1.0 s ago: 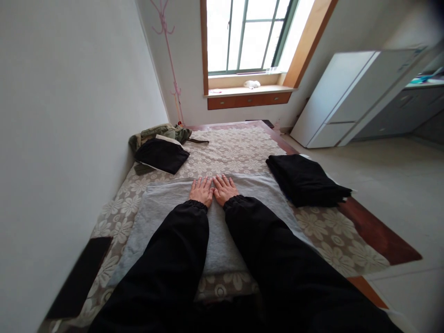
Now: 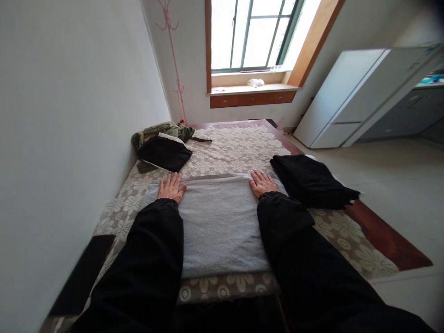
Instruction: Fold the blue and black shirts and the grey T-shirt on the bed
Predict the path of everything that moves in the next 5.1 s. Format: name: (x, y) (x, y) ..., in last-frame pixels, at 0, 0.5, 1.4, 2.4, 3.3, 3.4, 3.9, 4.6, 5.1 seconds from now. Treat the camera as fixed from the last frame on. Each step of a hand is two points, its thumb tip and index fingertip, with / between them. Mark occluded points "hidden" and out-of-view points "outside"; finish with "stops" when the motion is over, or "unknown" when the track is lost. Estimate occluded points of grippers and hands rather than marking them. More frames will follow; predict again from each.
grey T-shirt: (219, 224) (219, 224) (219, 224) (219, 224) (219, 224) (219, 224) (212, 226) (212, 230) (211, 230)
left hand: (185, 186)/(180, 175) (169, 182)/(165, 174) (164, 182)/(156, 176) stops
right hand: (251, 181)/(251, 172) (262, 179)/(262, 171) (260, 179)/(261, 172) (257, 180)/(260, 172) (242, 179)/(239, 173) (249, 176)/(246, 169) (267, 178)/(265, 161) (269, 188)/(262, 188) (265, 191)/(261, 184)

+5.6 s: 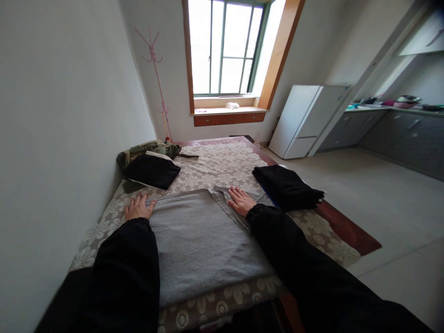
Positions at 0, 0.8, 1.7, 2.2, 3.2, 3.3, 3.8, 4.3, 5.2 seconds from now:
left hand: (153, 199)/(146, 193) (153, 199)/(146, 193) (154, 199)/(147, 193) (154, 199)/(147, 193) (154, 199)/(147, 193) (154, 199)/(147, 193) (154, 200)/(147, 193) (150, 199)/(144, 192) (176, 209)/(174, 198)
right hand: (228, 201)/(227, 191) (225, 200)/(227, 189) (215, 205)/(218, 185) (247, 237)/(245, 225) (251, 184)/(249, 181) (250, 184)/(249, 180) (251, 184)/(257, 181) (247, 191)/(251, 182) (234, 200)/(230, 190)

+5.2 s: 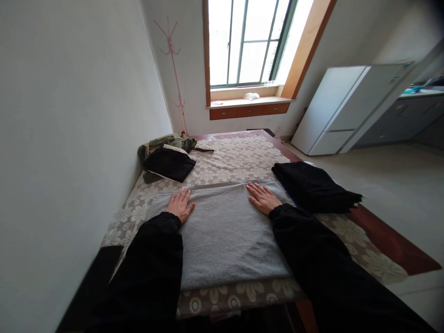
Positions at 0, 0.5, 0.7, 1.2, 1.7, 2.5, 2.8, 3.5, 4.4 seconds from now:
left hand: (191, 203)/(189, 192) (188, 198)/(184, 188) (177, 195)/(173, 187) (164, 193)/(161, 189) (189, 201)/(190, 196) (179, 193)/(179, 193) (179, 191)/(181, 191) (193, 188)/(191, 188) (181, 194)/(181, 194)

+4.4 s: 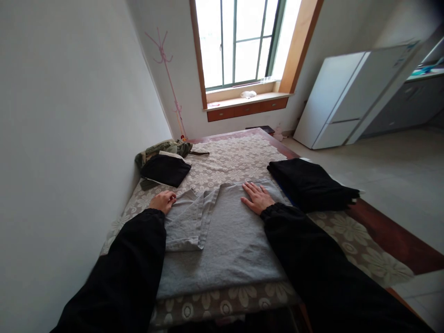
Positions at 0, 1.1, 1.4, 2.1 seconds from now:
left hand: (175, 199)/(176, 200) (186, 231)/(186, 230) (195, 248)/(195, 243) (153, 193)/(152, 193)

